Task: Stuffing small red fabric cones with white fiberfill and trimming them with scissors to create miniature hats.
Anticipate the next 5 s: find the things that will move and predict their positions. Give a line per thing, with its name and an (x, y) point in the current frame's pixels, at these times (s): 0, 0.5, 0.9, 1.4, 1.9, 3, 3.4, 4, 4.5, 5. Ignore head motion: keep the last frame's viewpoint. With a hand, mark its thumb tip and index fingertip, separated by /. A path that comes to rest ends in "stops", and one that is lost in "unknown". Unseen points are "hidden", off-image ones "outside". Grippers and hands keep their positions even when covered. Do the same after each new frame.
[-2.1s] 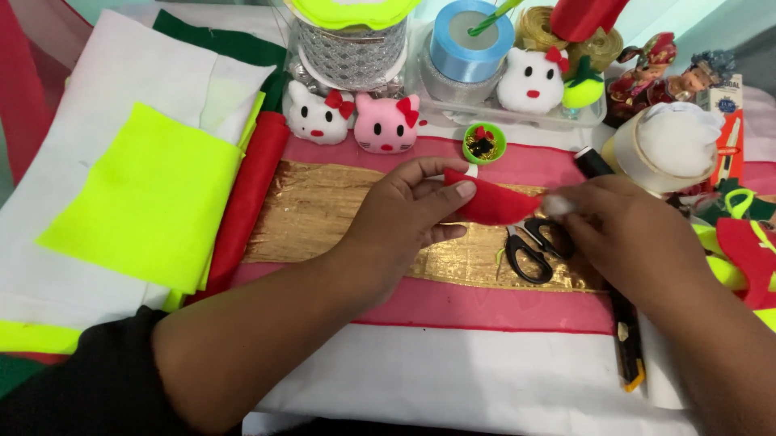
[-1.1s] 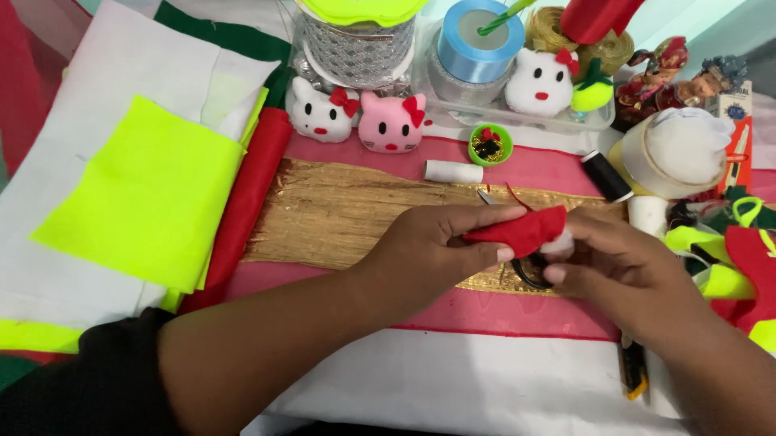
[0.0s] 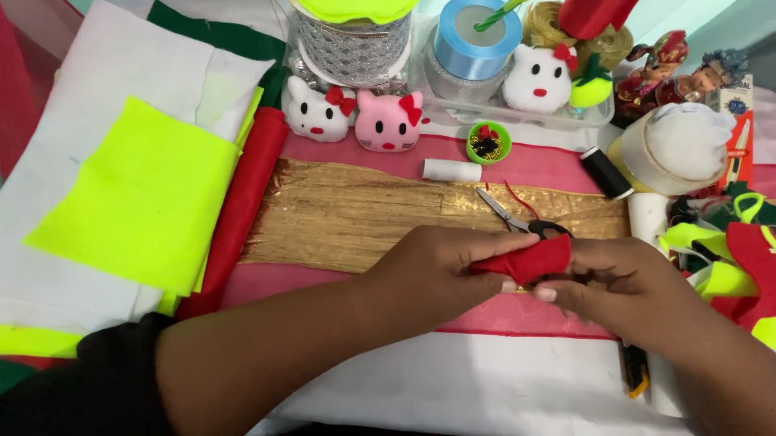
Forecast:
red felt cone: (531, 259) (531, 248) (532, 263) (527, 259) (522, 260) (494, 239) (483, 247) (493, 263) (502, 229) (502, 229)
large white fiberfill wad: (687, 139) (687, 139) (687, 139) (687, 139) (687, 139) (687, 139) (688, 144) (699, 148) (739, 132) (544, 255)
left hand: (498, 279)/(530, 234) (509, 277)/(529, 218) (512, 289)/(534, 240) (505, 278)/(525, 238) (521, 286)/(543, 251) (506, 258)/(513, 242) (495, 242)/(505, 238) (490, 253)/(501, 212) (460, 204)/(483, 182) (511, 280)/(531, 210)
right hand: (540, 292)/(522, 282) (557, 264)/(554, 247) (540, 283)/(542, 299) (544, 270)/(536, 280) (540, 273)/(524, 300) (705, 139)/(719, 126) (690, 144)/(701, 149) (708, 141)/(717, 142) (754, 148)/(750, 135) (596, 280)/(547, 240)

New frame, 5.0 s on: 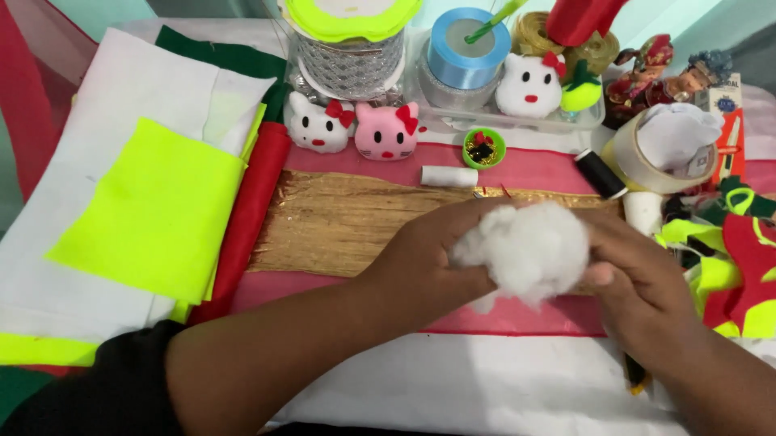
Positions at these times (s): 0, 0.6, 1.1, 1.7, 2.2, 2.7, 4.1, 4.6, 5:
large white fiberfill wad: (527, 249) (519, 273) (542, 267) (573, 255) (567, 233) (528, 286) (402, 153) (533, 251) (613, 187)
left hand: (508, 278)/(525, 210) (483, 283)/(489, 279) (482, 281)/(501, 279) (483, 278)/(522, 259) (473, 255)/(505, 240) (486, 296)/(541, 259) (406, 169)/(378, 120) (506, 281)/(491, 157) (503, 275)/(525, 188)
right hand: (590, 275)/(543, 239) (560, 287)/(553, 275) (597, 256)/(605, 253) (661, 233)/(677, 229) (680, 208)/(705, 195) (551, 312)/(541, 231) unknown

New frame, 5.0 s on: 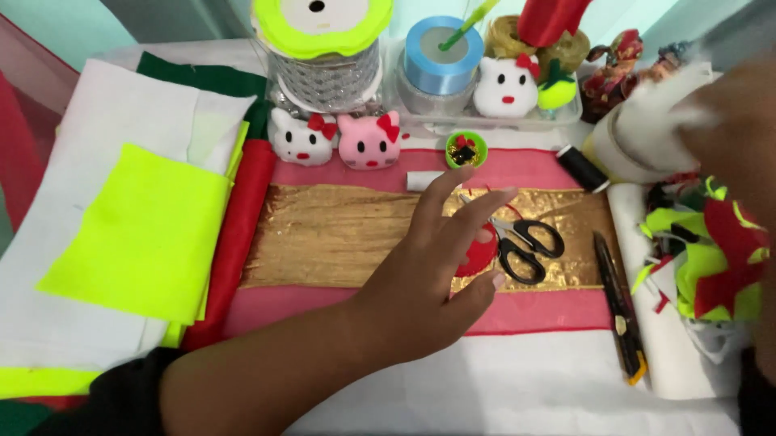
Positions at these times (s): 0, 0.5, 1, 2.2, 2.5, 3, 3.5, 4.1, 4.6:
black-handled scissors: (512, 239) (512, 239) hidden (530, 234) (568, 226) (539, 277) (553, 279) (572, 227) (576, 196)
large white fiberfill wad: (590, 191) (655, 133) stops
medium white fiberfill clump: hidden hidden (530, 250) (458, 179) (454, 169) (490, 242) (476, 233) (485, 299) (449, 230)
left hand: (492, 280)/(508, 194) (485, 272)/(519, 238) (501, 272)/(512, 211) (423, 211)/(460, 172) (444, 203)/(456, 156) (488, 271)/(510, 218) (482, 269)/(497, 198) (486, 330)/(532, 225) (474, 233)/(457, 190)

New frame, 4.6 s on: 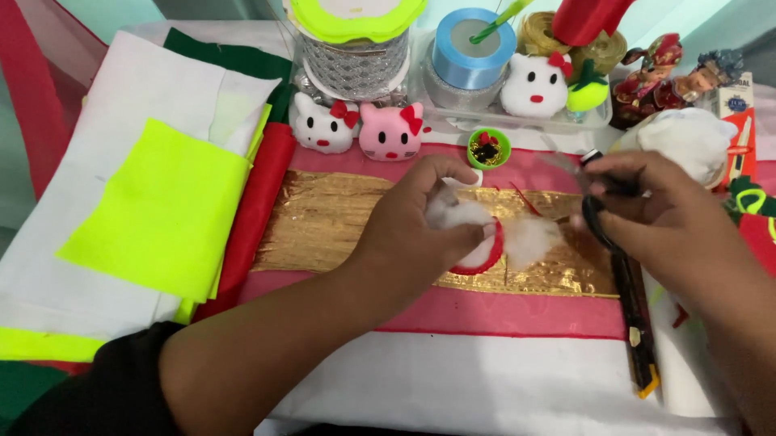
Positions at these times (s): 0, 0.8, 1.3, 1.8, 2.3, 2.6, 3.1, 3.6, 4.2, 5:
black-handled scissors: (594, 200) (559, 278) (561, 291) (566, 271) (582, 305) (587, 313) (575, 289) (583, 282) (566, 286) (634, 234)
medium white fiberfill clump: (463, 225) (506, 234) (513, 268) (507, 241) (511, 270) (518, 273) (512, 251) (482, 220) (502, 242) (540, 283)
left hand: (489, 229)/(474, 185) (499, 219)/(493, 221) (496, 284)/(533, 258) (501, 275)/(524, 201) (481, 265)/(518, 249) (479, 266)/(520, 252) (474, 248)/(506, 226) (457, 222)/(474, 192) (463, 234)/(487, 215) (503, 301)/(538, 284)
right hand: (599, 219)/(597, 170) (555, 320)/(536, 261) (553, 321)/(527, 269) (575, 292)/(542, 256) (575, 340)/(538, 283) (601, 350)/(529, 294) (584, 333)/(546, 271) (593, 318)/(553, 264) (572, 336)/(540, 276) (569, 286)/(603, 218)

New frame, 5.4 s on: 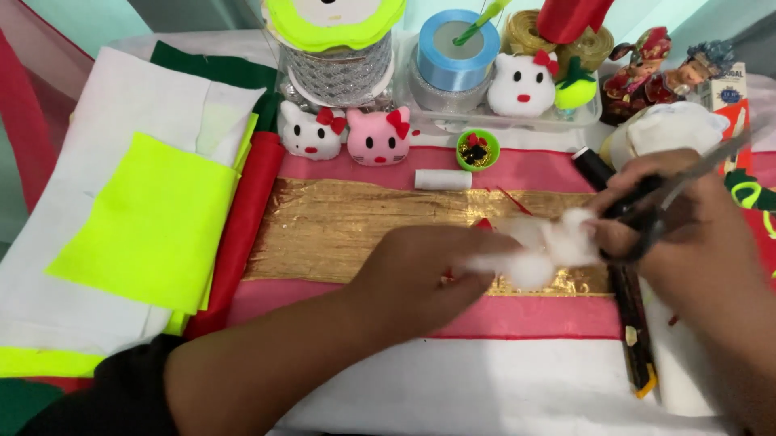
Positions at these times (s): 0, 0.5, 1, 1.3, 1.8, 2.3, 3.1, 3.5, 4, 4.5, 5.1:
red felt cone: (481, 226) (481, 226) (481, 226) (481, 226) (481, 226) (481, 226) (471, 242) (469, 215) (495, 219) (485, 233) (475, 219)
black-handled scissors: (649, 208) (613, 209) (544, 327) (548, 298) (538, 290) (588, 242) (578, 202) (550, 188) stops
medium white fiberfill clump: (529, 260) (484, 199) (504, 223) (511, 225) (523, 243) (514, 224) (530, 229) (530, 229) (553, 244) (569, 258) (527, 279)
small white fiberfill scrap: (575, 235) (586, 231) (586, 231) (586, 231) (586, 231) hidden hidden hidden hidden (626, 217) (594, 214)
left hand: (486, 277)/(527, 254) (453, 193)/(454, 190) (474, 219)/(465, 208) (478, 227)/(486, 204) (497, 256)/(491, 197) (486, 237)/(484, 215) (473, 255)/(473, 221) (456, 246)/(476, 193) (491, 250)/(496, 188) (483, 269)/(490, 222) (491, 247)/(470, 222)
right hand: (587, 233)/(616, 190) (630, 236)/(613, 189) (533, 378)/(514, 335) (524, 348)/(503, 284) (522, 345)/(502, 292) (553, 275)/(555, 223) (585, 227)/(585, 186) (587, 212)/(583, 186) (559, 250)/(543, 234) (592, 224)/(602, 211) (566, 294)/(519, 264)

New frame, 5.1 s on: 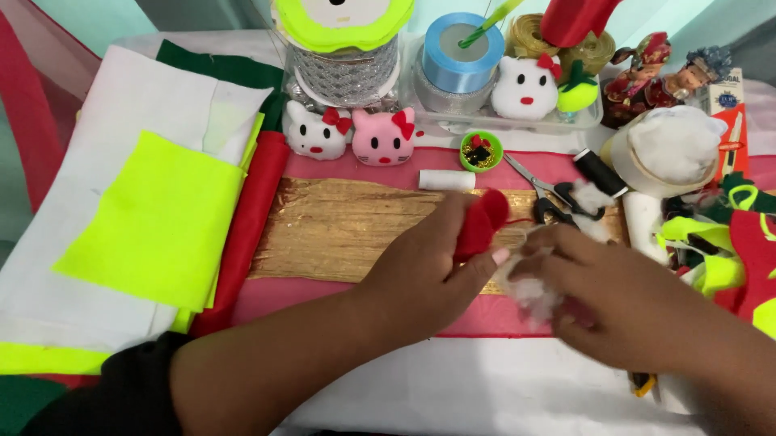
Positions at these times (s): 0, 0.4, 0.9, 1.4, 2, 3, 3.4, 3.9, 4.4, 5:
red felt cone: (480, 225) (488, 243) (501, 270) (504, 274) (509, 301) (516, 277) (520, 282) (521, 272) (521, 280) (516, 254)
medium white fiberfill clump: (531, 285) (565, 267) (565, 280) (540, 268) (545, 305) (566, 297) (585, 276) (583, 285) (539, 314) (569, 246)
left hand: (497, 254)/(476, 228) (500, 271)/(497, 250) (509, 298)/(515, 248) (533, 307)/(514, 275) (531, 341)/(518, 291) (522, 309)/(531, 264) (530, 301)/(536, 270) (532, 293)/(543, 256) (524, 289)/(541, 263) (511, 280)/(527, 228)
right hand: (569, 300)/(522, 270) (582, 269)/(548, 262) (595, 260)/(556, 261) (568, 282)/(550, 256) (548, 309)/(517, 303) (537, 317)/(514, 281) (565, 280)/(557, 257) (570, 277)/(575, 271) (525, 328)/(511, 308) (584, 263)/(593, 242)

